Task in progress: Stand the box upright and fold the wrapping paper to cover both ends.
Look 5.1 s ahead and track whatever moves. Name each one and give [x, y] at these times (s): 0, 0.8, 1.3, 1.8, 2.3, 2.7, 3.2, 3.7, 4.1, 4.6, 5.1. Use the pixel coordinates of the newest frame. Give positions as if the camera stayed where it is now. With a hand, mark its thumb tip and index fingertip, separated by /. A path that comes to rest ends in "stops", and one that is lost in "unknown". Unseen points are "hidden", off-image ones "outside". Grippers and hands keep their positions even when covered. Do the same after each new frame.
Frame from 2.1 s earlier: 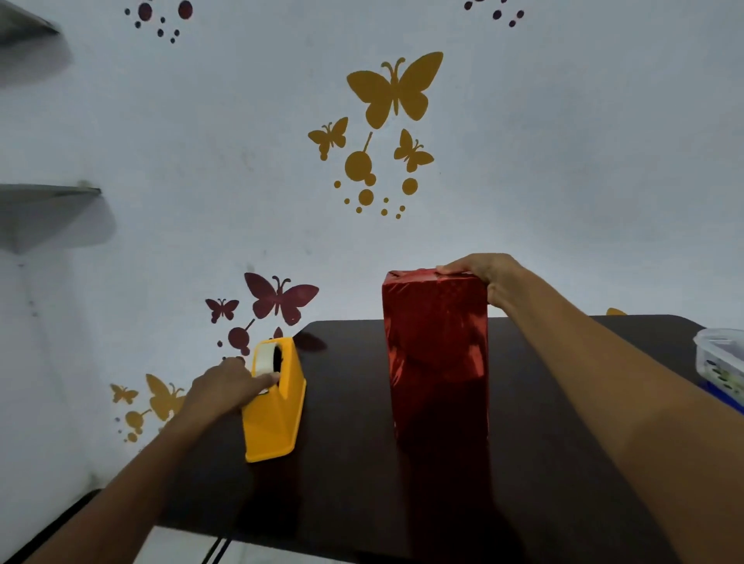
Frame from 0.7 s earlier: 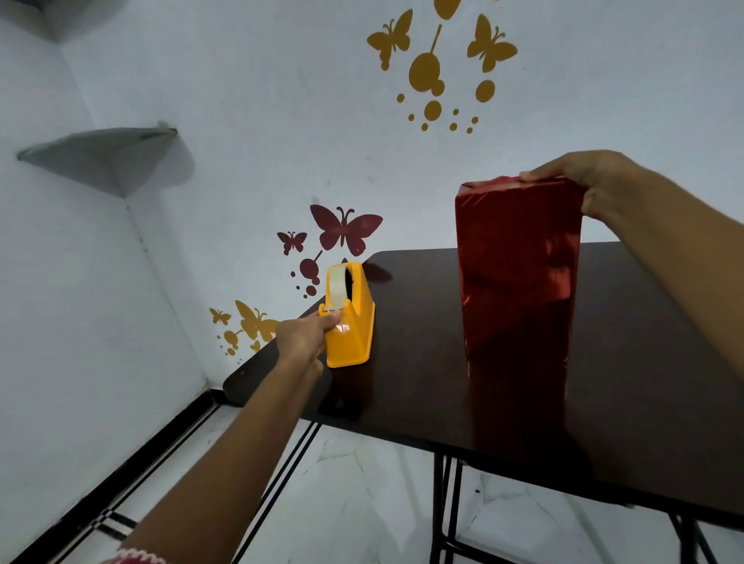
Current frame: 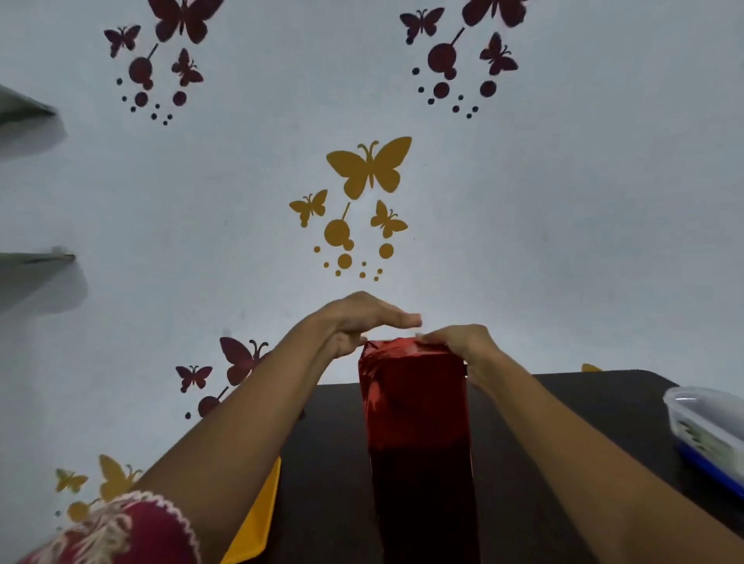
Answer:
left hand: [421, 321]/[417, 324] [426, 333]/[421, 332] [427, 333]/[419, 336] [425, 338]/[419, 338] [430, 337]/[379, 323] [412, 324]/[400, 339] [394, 297]/[390, 314] [246, 458]/[205, 479] [239, 455]/[227, 458] [231, 473]/[234, 476] [239, 483]/[222, 476]
right hand: [408, 337]/[426, 340] [415, 341]/[425, 341] [420, 340]/[425, 343] [438, 308]/[425, 336] [418, 317]/[420, 337] [424, 338]/[432, 342] [418, 332]/[413, 330] [421, 340]/[429, 335] [415, 342]/[427, 335] stops

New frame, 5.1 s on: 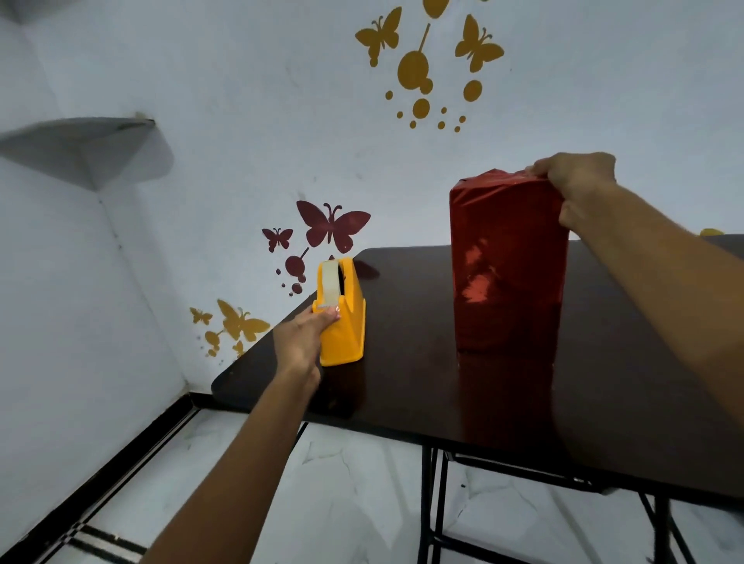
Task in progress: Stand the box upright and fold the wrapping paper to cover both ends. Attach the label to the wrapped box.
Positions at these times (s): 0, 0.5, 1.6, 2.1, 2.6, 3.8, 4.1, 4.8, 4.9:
red foil-wrapped box: [509, 264] [501, 265] [505, 271] [503, 277] [520, 283] [532, 293] stops
left hand: [339, 305]/[323, 302] [373, 280]/[366, 277] [500, 173]/[478, 165] [461, 135]/[464, 164] [492, 230]/[471, 276] [677, 200]/[671, 209] outside outside outside
right hand: [514, 176]/[530, 170] [523, 172]/[532, 172] [526, 176]/[529, 170] [527, 175]/[529, 174] [576, 195]/[529, 226] outside outside outside outside

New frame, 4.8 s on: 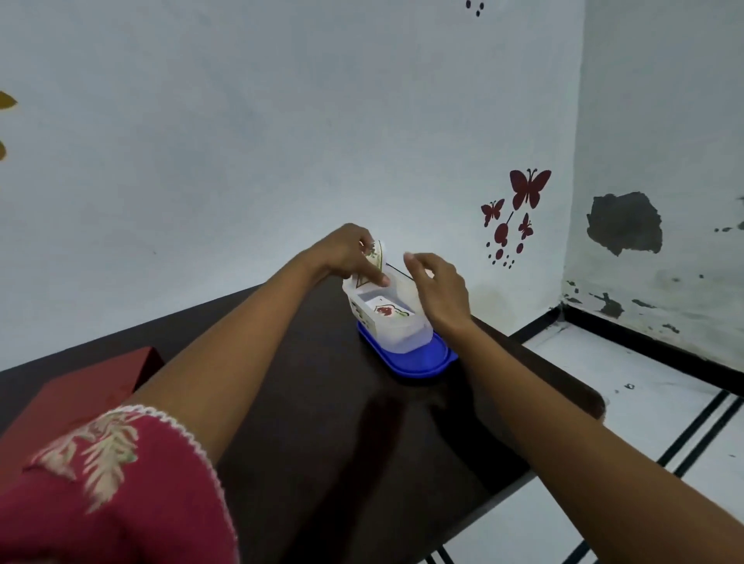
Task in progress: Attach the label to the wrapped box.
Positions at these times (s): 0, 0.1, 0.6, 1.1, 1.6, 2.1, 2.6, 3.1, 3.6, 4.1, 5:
floral gift label sticker: [371, 263] [354, 270] [161, 358] outside outside outside outside outside outside outside outside
left hand: [388, 284]/[369, 259] [372, 290]/[361, 258] [151, 330]/[151, 314] outside outside outside outside outside outside outside outside
right hand: [407, 253]/[407, 261] [377, 242]/[373, 251] [184, 295]/[174, 321] outside outside outside [11, 424]/outside [2, 431]/outside [15, 432]/outside [16, 431]/outside [16, 436]/[2, 448]

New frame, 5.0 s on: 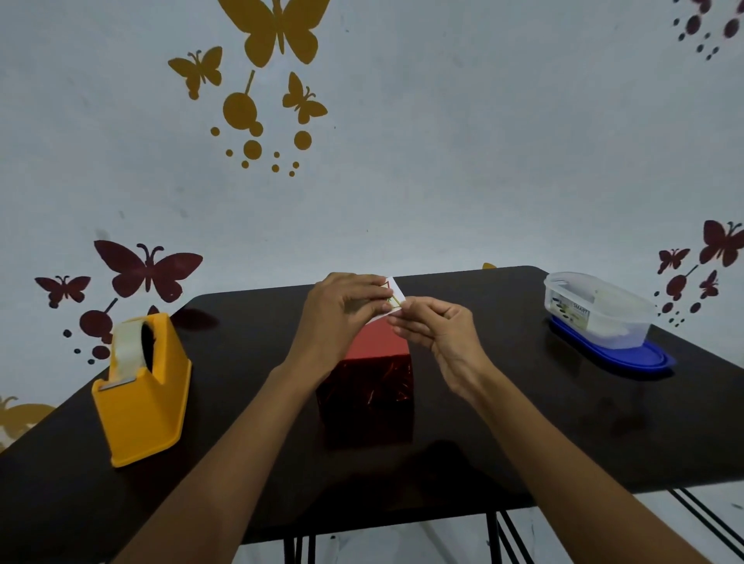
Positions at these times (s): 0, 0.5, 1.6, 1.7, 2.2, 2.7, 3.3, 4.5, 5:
floral gift label sticker: [389, 299] [393, 303] [432, 338] [432, 340] [438, 342] [435, 344] [433, 347] [464, 339] [465, 341]
left hand: [387, 302]/[391, 287] [391, 304]/[396, 288] [451, 332]/[446, 306] [451, 334]/[445, 309] [455, 337]/[452, 304] [456, 339]/[460, 314] [457, 343]/[462, 322] stops
right hand: [401, 302]/[396, 305] [407, 305]/[400, 304] [452, 337]/[449, 339] [459, 334]/[451, 341] [467, 346]/[459, 348] [470, 336]/[455, 331] [469, 340]/[461, 335] [481, 340]/[460, 337] [479, 340]/[461, 339]

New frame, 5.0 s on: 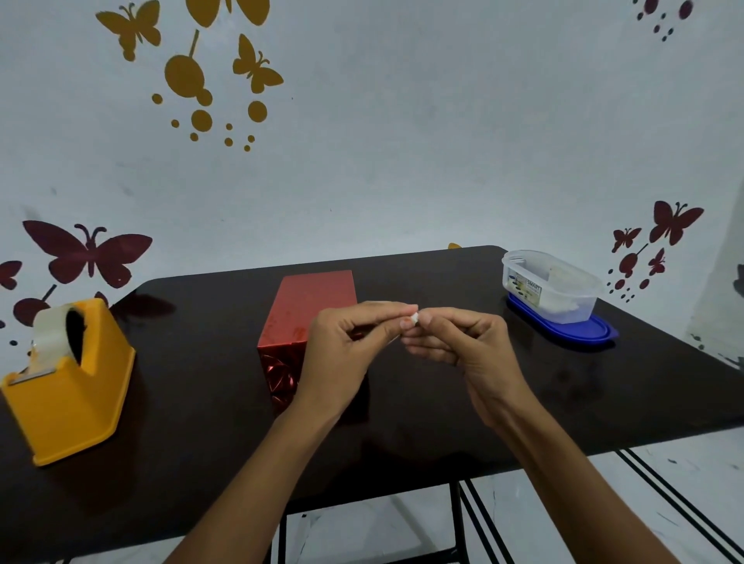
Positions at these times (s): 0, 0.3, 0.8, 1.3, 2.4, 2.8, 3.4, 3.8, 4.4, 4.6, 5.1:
floral gift label sticker: [410, 319] [398, 343] [386, 350] [401, 363] [397, 368] [397, 368] [403, 367] [406, 368] [405, 372] stops
left hand: [407, 321]/[411, 300] [413, 326]/[417, 303] [410, 322]/[413, 296] [425, 330]/[425, 317] [419, 329]/[423, 325] [419, 328]/[424, 323] [428, 332]/[433, 325] [427, 332]/[432, 324] [427, 334]/[437, 330] [420, 332]/[428, 331] [422, 331]/[429, 328]
right hand: [423, 317]/[406, 316] [423, 317]/[411, 314] [417, 316]/[407, 314] [421, 333]/[420, 325] [432, 339]/[424, 336] [430, 342]/[425, 339] [438, 341]/[428, 340] [445, 336]/[427, 340] [432, 353]/[425, 346] [433, 345]/[420, 344] [434, 340]/[424, 339]

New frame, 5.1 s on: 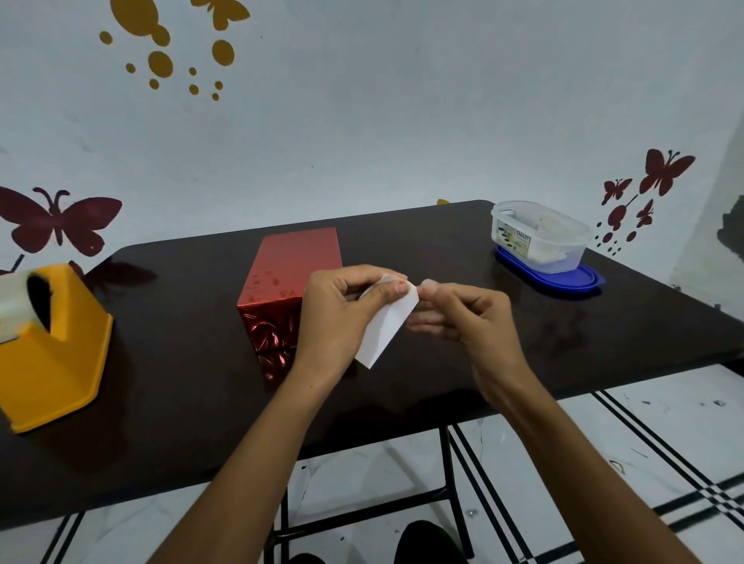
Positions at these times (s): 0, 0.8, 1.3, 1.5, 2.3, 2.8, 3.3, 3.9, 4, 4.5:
floral gift label sticker: [385, 323] [386, 324] [385, 326] [385, 326] [392, 321] [397, 303] [398, 276] [407, 280] [410, 278] [469, 262]
white label backing paper: hidden hidden hidden hidden hidden hidden hidden hidden [406, 274] [332, 295]
left hand: [407, 281]/[414, 278] [406, 286]/[414, 275] [406, 290]/[414, 281] [407, 289]/[413, 282] [415, 292]/[411, 259] [400, 284]/[387, 258] [406, 284]/[416, 277] [410, 287]/[419, 285] [415, 289]/[420, 289] [297, 282]/[296, 292]
right hand: [420, 290]/[409, 289] [422, 299]/[414, 297] [425, 300]/[413, 296] [426, 302]/[413, 297] [423, 298]/[415, 294] [421, 292]/[416, 286] [410, 289]/[404, 267] [415, 286]/[412, 273] [414, 287]/[410, 272] [511, 260]/[510, 265]

